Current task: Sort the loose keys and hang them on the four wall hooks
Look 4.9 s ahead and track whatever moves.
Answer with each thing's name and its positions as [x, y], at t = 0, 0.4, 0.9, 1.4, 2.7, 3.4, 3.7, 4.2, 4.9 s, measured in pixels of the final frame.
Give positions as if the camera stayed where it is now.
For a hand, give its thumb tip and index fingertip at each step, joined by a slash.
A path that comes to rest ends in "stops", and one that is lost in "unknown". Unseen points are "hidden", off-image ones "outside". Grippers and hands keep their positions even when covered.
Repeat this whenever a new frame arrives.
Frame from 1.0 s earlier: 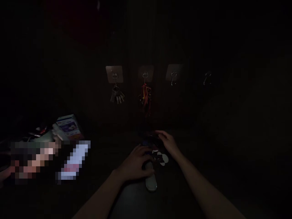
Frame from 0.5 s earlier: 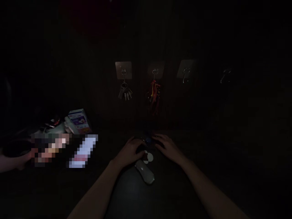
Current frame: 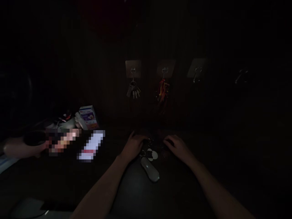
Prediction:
left hand: [143, 142]/[150, 140] [155, 154]/[157, 147] [151, 148]/[154, 145] [144, 140]/[146, 141] [144, 142]/[150, 140] [143, 141]/[149, 140] [145, 142]/[150, 140] [146, 144]/[153, 140] [148, 141]/[149, 142]
right hand: [164, 141]/[163, 142] [161, 144]/[158, 140] [161, 145]/[160, 145] [169, 138]/[166, 135] [164, 142]/[161, 142] [163, 143]/[161, 138] [164, 141]/[162, 139] [156, 150]/[153, 146] [160, 145]/[158, 144]

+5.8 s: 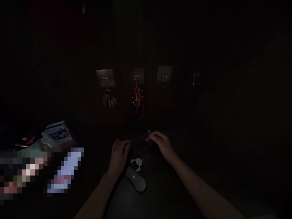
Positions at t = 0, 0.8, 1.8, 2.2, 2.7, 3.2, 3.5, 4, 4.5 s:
small blue fob on metal clasp: [149, 138] [177, 128] [169, 90] [166, 93] [163, 94] stops
left hand: [129, 145]/[131, 142] [133, 147]/[135, 149] [133, 147]/[135, 150] [133, 147]/[135, 149] [133, 148]/[135, 150] [133, 148]/[135, 150] [132, 148]/[135, 149] [119, 142]/[123, 138] [109, 141]/[113, 137]
right hand: [150, 135]/[149, 137] [177, 121]/[172, 122] [169, 86]/[165, 91] [165, 89]/[163, 95] [161, 104]/[164, 100] [164, 117]/[163, 113] [163, 128]/[161, 126] [152, 143]/[148, 143] [154, 146]/[151, 145]

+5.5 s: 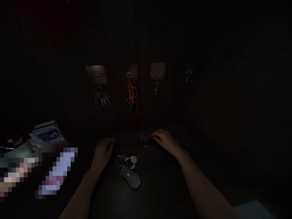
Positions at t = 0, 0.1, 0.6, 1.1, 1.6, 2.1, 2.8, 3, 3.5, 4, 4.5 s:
key ring with dark fob and red tag: [146, 142] [146, 142] [145, 142] [141, 144] [133, 145] [129, 145] [137, 143] [138, 143] [134, 143] [135, 146] [137, 143]
left hand: [113, 143]/[117, 142] [115, 144]/[119, 143] [121, 147]/[125, 146] [130, 150]/[133, 146] [128, 145]/[131, 145] [126, 141]/[129, 145] [129, 143]/[138, 141] [130, 145]/[136, 141] [137, 151]/[135, 142] [132, 146]/[134, 150] [134, 146]/[134, 148]
right hand: [153, 137]/[150, 138] [151, 139]/[148, 139] [148, 140]/[146, 141] [141, 139]/[140, 137] [136, 142]/[134, 138] [135, 141]/[132, 140] [142, 132]/[141, 134] [145, 131]/[143, 133] [139, 136]/[139, 139] [139, 135]/[140, 141] [141, 135]/[141, 138]

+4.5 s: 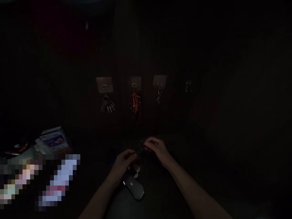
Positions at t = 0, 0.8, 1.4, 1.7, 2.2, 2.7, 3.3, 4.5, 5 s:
key ring with dark fob and red tag: [140, 151] [160, 116] [159, 105] stops
left hand: [138, 154]/[137, 156] [130, 148]/[131, 150] [130, 148]/[131, 150] [130, 147]/[131, 150] [131, 148]/[131, 150] [128, 148]/[129, 147] [122, 147]/[123, 144] [137, 158]/[139, 152] [136, 153]/[137, 154]
right hand: [144, 142]/[145, 145] [167, 106]/[165, 109] [163, 93]/[163, 95] [162, 97]/[161, 99] [163, 116]/[160, 116] [165, 135]/[163, 135] [144, 155]/[139, 152] [141, 150]/[141, 153] [139, 152]/[137, 155]

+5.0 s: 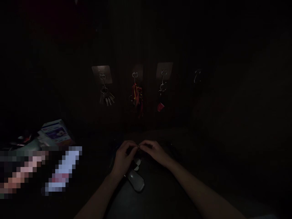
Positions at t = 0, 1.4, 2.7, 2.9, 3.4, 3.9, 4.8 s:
blue tag on key ring: [138, 148] [140, 145] [137, 147] [140, 147] [142, 146] [160, 131] [164, 91]
left hand: [136, 147]/[137, 148] [138, 149]/[139, 143] [139, 151]/[139, 150] [142, 154]/[140, 148] [141, 151]/[140, 153] [133, 144]/[134, 148] [133, 145]/[134, 149]
right hand: [139, 146]/[138, 149] [145, 139]/[145, 142] [145, 141]/[143, 142] [145, 139]/[144, 140] [146, 139]/[145, 140] [162, 124]/[160, 126] [166, 84]/[166, 87]

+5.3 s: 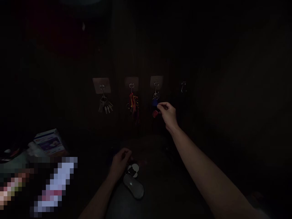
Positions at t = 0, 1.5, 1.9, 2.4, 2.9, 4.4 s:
dark key on metal clip ring: hidden [129, 160] [132, 156] [133, 155] [135, 156] [143, 150]
left hand: [132, 151]/[132, 156] [120, 154]/[124, 152] [127, 160]/[129, 156] [127, 153]/[127, 150] [133, 155]/[132, 151] [132, 151]/[141, 151]
right hand: [158, 105]/[158, 105] [142, 157]/[139, 156] [146, 151]/[143, 150] [143, 149]/[139, 149] [136, 157]/[134, 155] [145, 142]/[144, 141]

